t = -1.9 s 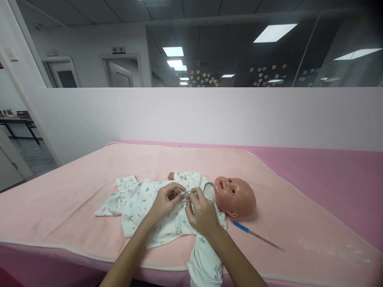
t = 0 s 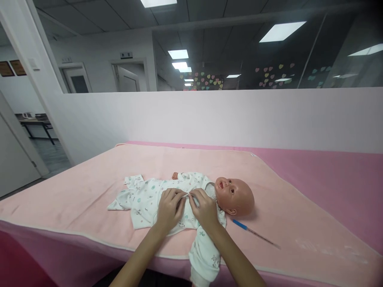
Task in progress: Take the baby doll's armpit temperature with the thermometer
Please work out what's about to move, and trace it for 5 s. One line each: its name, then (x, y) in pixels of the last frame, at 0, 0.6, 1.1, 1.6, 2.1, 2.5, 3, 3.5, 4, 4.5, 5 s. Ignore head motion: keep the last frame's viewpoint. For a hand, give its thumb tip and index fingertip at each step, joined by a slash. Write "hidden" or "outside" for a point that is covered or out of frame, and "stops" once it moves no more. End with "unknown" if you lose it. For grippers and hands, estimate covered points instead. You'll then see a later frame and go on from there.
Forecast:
left hand: (185, 199)/(189, 196) (183, 200)/(183, 195) (182, 201)/(184, 200) (184, 201)/(189, 197) (172, 202)/(176, 200) (170, 208)/(176, 203) (172, 206)/(175, 202) (174, 206)/(175, 204) (174, 206)/(173, 197) (172, 209)/(173, 198) (169, 211)/(171, 205)
right hand: (193, 195)/(190, 196) (191, 196)/(190, 198) (191, 197)/(189, 198) (193, 197)/(190, 198) (194, 199)/(190, 197) (178, 202)/(177, 204) (179, 201)/(175, 200) (180, 200)/(176, 201) stops

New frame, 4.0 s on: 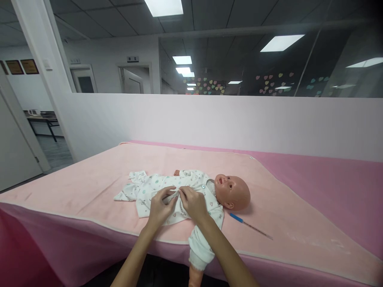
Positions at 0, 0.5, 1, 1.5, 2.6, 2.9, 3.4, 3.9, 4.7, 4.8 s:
left hand: (176, 197)/(175, 189) (174, 200)/(175, 190) (171, 201)/(174, 196) (167, 203)/(174, 198) (175, 201)/(177, 193) (173, 199)/(176, 192) (167, 201)/(172, 194) (176, 196)/(177, 196) (175, 197)/(174, 191) (169, 193)/(167, 189)

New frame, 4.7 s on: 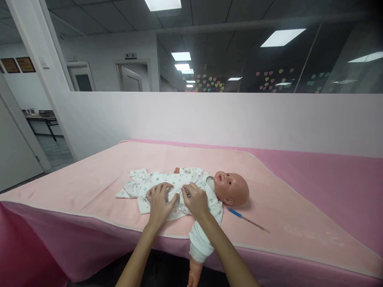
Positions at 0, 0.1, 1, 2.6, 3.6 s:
thermometer with blue end: (249, 220) (249, 220) (249, 220) (240, 220) hidden
left hand: (175, 194)/(174, 189) (169, 190)/(167, 186) (166, 191)/(169, 190) (155, 191)/(156, 186) (155, 192)/(158, 189)
right hand: (184, 188)/(182, 190) (185, 187)/(183, 189) (191, 183)/(193, 185) (235, 211)/(243, 224) (220, 162)/(218, 163)

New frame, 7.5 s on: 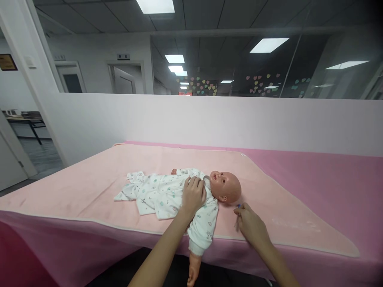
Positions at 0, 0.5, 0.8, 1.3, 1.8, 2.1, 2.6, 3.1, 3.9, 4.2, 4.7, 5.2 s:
left hand: (204, 188)/(206, 185) (199, 189)/(204, 188) (199, 188)/(203, 186) (195, 185)/(198, 182) (196, 186)/(199, 179) (197, 186)/(199, 179) (194, 187)/(197, 182) (182, 190)/(186, 187) (187, 190)/(189, 188) (187, 190)/(189, 188) (185, 189)/(188, 187) (171, 188)/(175, 188)
right hand: (242, 216)/(235, 219) (223, 212)/(219, 213) (213, 199)/(208, 195) (202, 187)/(196, 181) (203, 185)/(197, 181) (203, 185)/(199, 182) (203, 184)/(201, 183) (204, 185)/(201, 183) (192, 188)/(188, 189) (192, 189)/(189, 189) (191, 189)/(189, 188) (193, 189)/(191, 191)

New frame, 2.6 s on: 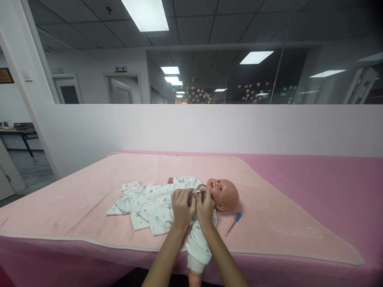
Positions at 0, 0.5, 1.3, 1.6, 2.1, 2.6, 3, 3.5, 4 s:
left hand: (192, 196)/(194, 191) (179, 200)/(183, 197) (184, 200)/(186, 198) (184, 199)/(187, 197) (182, 199)/(186, 196) (168, 198)/(172, 198) (172, 204)/(176, 202) (169, 201)/(174, 200) (170, 203)/(173, 200)
right hand: (201, 193)/(199, 191) (202, 194)/(199, 191) (190, 197)/(185, 199) (190, 198)/(186, 199) (188, 198)/(186, 198) (191, 198)/(189, 200) (189, 198)/(185, 196) (175, 203)/(169, 202) (176, 202)/(173, 200)

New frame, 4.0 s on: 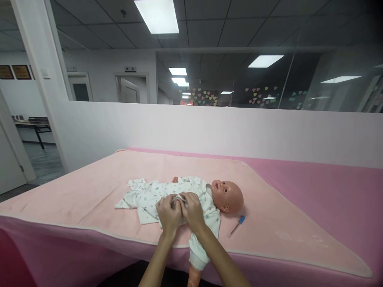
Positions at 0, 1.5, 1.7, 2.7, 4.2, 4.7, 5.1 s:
thermometer with blue end: (237, 226) hidden (224, 172) hidden hidden hidden hidden
left hand: (176, 200)/(179, 198) (186, 171)/(186, 176) (184, 166)/(187, 167) (188, 170)/(192, 171) (192, 177)/(187, 179) (191, 177)/(186, 183) (190, 178)/(186, 182)

